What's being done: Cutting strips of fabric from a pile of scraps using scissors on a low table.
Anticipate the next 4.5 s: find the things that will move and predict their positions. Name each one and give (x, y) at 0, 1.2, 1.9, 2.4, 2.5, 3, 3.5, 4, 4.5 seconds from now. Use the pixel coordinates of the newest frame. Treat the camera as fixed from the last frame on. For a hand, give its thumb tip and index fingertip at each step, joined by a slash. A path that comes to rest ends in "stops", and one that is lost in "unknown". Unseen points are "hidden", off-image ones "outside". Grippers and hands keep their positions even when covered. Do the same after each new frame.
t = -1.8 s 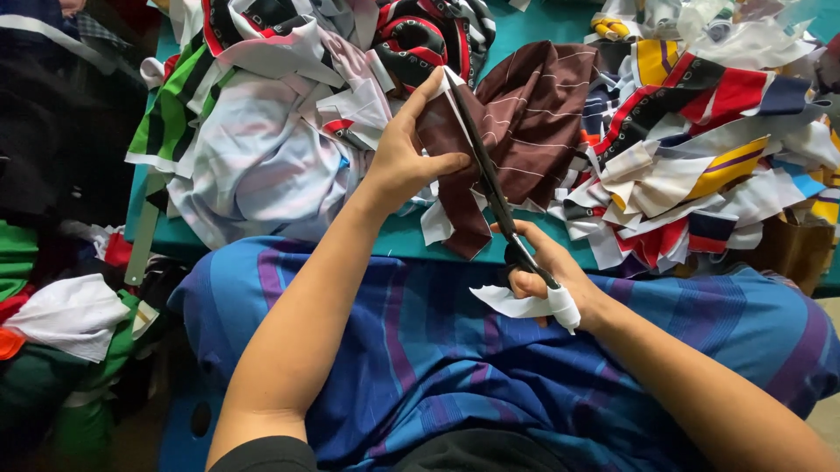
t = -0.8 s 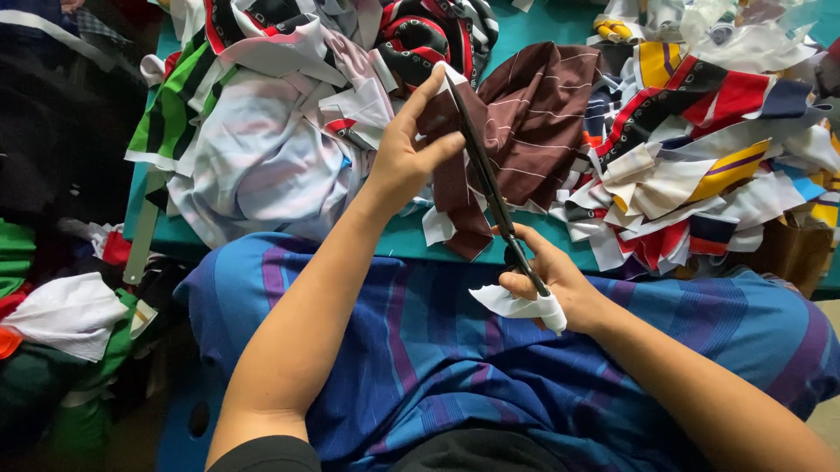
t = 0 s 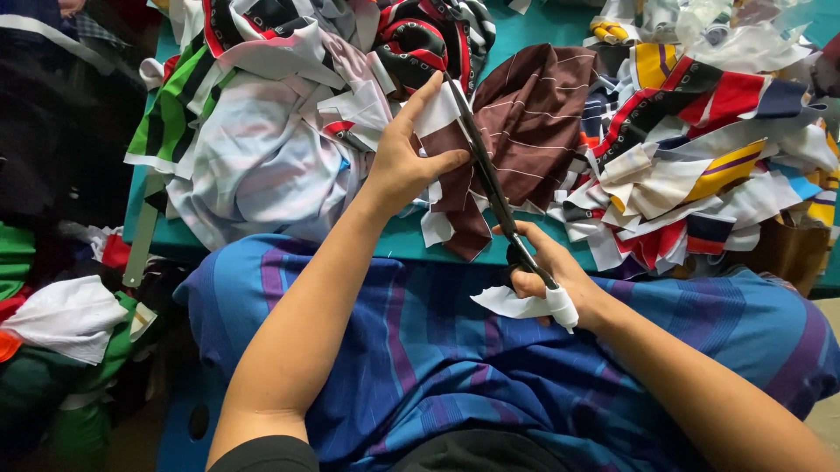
maroon and white fabric strip: (450, 144) (453, 150) (455, 169) (454, 171) (455, 172) (452, 175) (454, 172) (458, 172) (463, 175)
left hand: (471, 154)/(442, 76) (479, 162)/(443, 75) (457, 116)/(463, 132) (446, 116)/(450, 126) (445, 121)/(452, 133) (451, 126)/(458, 135) (439, 128)/(451, 121) (441, 133)/(456, 127) (447, 140)/(462, 138)

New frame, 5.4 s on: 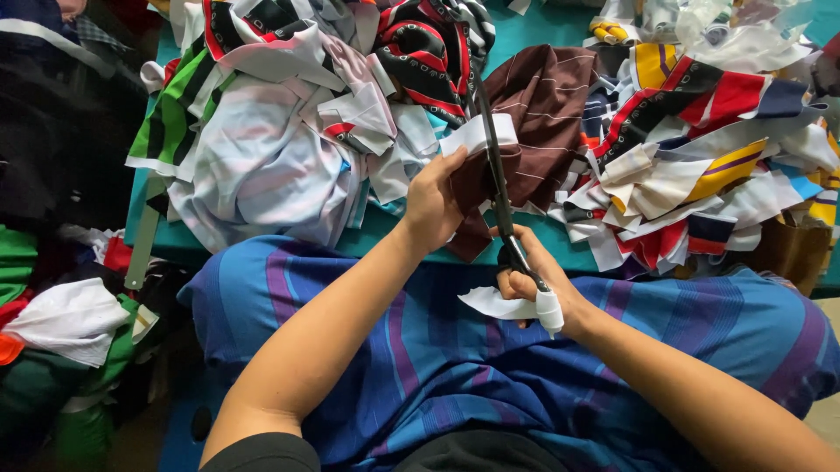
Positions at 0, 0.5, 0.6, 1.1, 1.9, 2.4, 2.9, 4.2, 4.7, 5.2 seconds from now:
large black-handled scissors: (504, 214) (504, 215) (506, 215) (509, 216) (584, 145) (579, 157) (579, 157) (584, 163) stops
maroon and white fabric strip: (472, 184) (472, 185) (473, 185) (477, 193) (482, 213) (486, 220) (487, 228) (496, 190) (585, 171) (526, 244)
left hand: (463, 148)/(478, 149) (469, 147)/(480, 149) (480, 163)/(493, 152) (479, 150)/(476, 165) (505, 194)/(493, 197) (498, 215)/(479, 216) (490, 226)/(485, 220) (412, 134)/(400, 150) (519, 182)/(492, 129) (516, 215)/(542, 210)
right hand: (507, 278)/(486, 233) (504, 277)/(493, 233) (504, 275)/(492, 232) (506, 267)/(495, 229) (581, 205)/(597, 149) (581, 217)/(615, 180) (602, 235)/(601, 181) (576, 262)/(546, 248) (606, 201)/(576, 155) (524, 246)/(490, 207)

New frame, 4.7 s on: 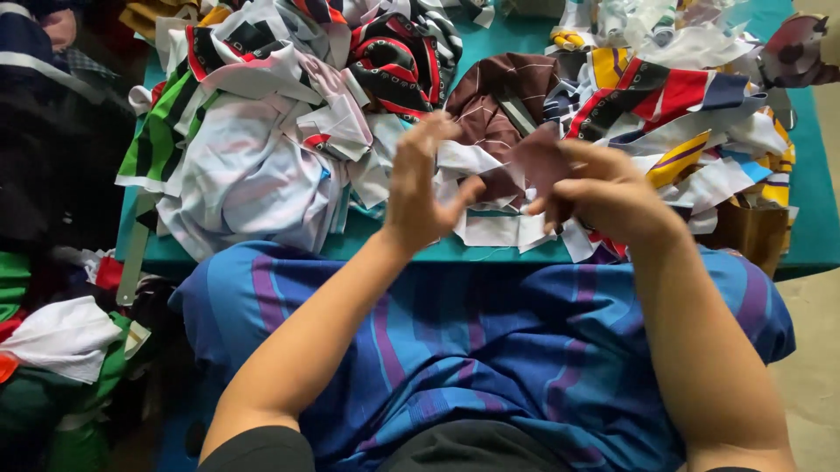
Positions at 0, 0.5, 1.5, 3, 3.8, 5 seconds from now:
maroon and white fabric strip: (541, 160) (496, 233) (500, 243) (485, 203) (477, 210) (483, 204)
left hand: (484, 175)/(454, 127) (484, 206)/(506, 199) (484, 229)/(514, 183) (593, 337)/(668, 355) (357, 127)/(345, 134) (466, 208)/(471, 197)
right hand: (562, 186)/(532, 146) (495, 235)/(461, 201) (489, 217)/(476, 211) (488, 211)/(465, 202) (493, 218)/(465, 209) (491, 207)/(485, 175)

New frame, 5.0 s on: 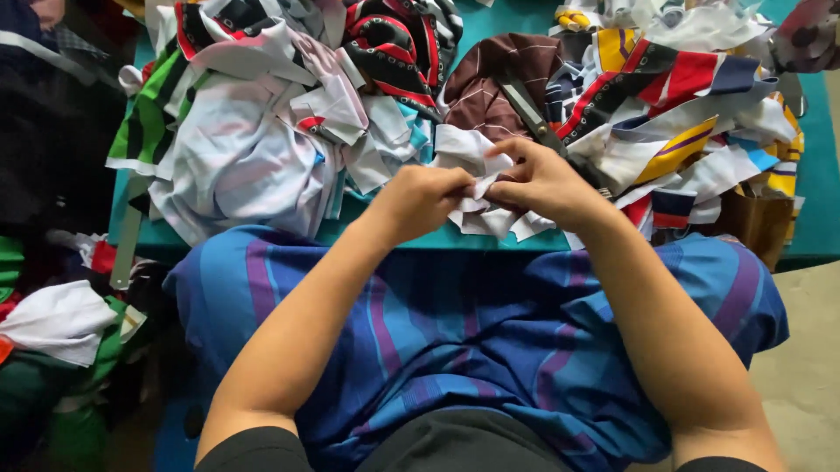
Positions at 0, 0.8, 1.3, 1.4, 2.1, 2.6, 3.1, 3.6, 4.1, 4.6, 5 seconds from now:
maroon and white fabric strip: (480, 191) (473, 186) (470, 198) (466, 195) (446, 166) (432, 154) (447, 152) (492, 211) (475, 205) (470, 230) (476, 236)
left hand: (463, 196)/(468, 185) (466, 177)/(482, 157) (454, 180)/(481, 169) (456, 180)/(479, 166) (402, 144)/(417, 125) (361, 119)/(378, 103) (359, 137)/(370, 111) (482, 213)/(482, 187) (449, 185)/(445, 185) (501, 246)/(492, 152) (505, 243)/(509, 180)
right hand: (488, 195)/(482, 162) (477, 200)/(472, 189) (467, 212)/(456, 174) (464, 214)/(451, 176) (463, 211)/(471, 205) (479, 197)/(481, 194) (513, 182)/(512, 188) (491, 202)/(479, 201) (502, 204)/(491, 203) (481, 207)/(474, 182) (442, 234)/(433, 218)

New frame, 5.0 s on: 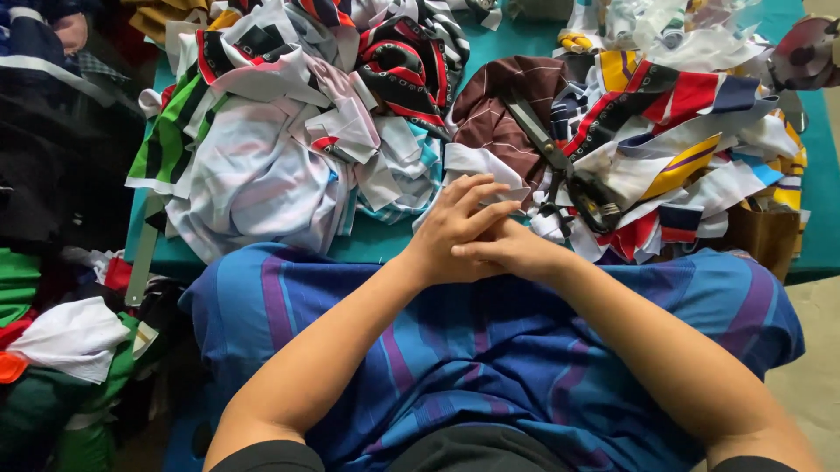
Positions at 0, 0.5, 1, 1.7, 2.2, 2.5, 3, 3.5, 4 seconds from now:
maroon and white fabric strip: (486, 249) (490, 255) (490, 247) (467, 211) (450, 216) (439, 219) (436, 218) (416, 183) (402, 159)
left hand: (516, 257)/(520, 194) (486, 272)/(495, 235) (480, 235)/(484, 230) (493, 209)/(485, 184) (499, 202)/(500, 176) (445, 176)/(458, 165) (415, 189)/(440, 195) (382, 140)/(416, 121) (344, 106)/(357, 93)
right hand: (453, 247)/(443, 232) (565, 204)/(535, 185) (546, 197)/(529, 171) (495, 203)/(462, 207) (508, 191)/(477, 191) (528, 238)/(525, 205) (538, 239)/(549, 209) (464, 251)/(455, 212) (477, 217)/(474, 211)

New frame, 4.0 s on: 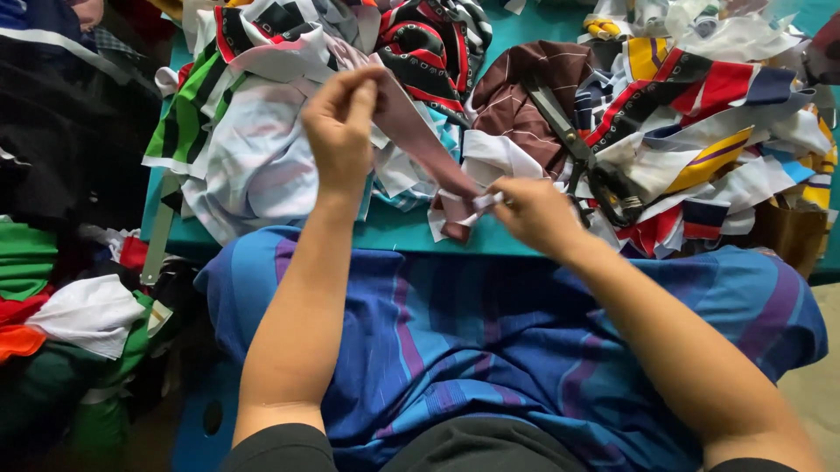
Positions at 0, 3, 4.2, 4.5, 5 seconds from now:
maroon and white fabric strip: (423, 144) (588, 197) (584, 203) stops
left hand: (368, 87)/(382, 74) (364, 139)/(361, 110) (478, 203)/(499, 167) (476, 186)/(497, 171) (488, 168)/(495, 172)
right hand: (495, 206)/(492, 201) (826, 99)/(836, 94) (490, 197)/(479, 195) (485, 207)/(481, 206) (480, 219)/(477, 219)

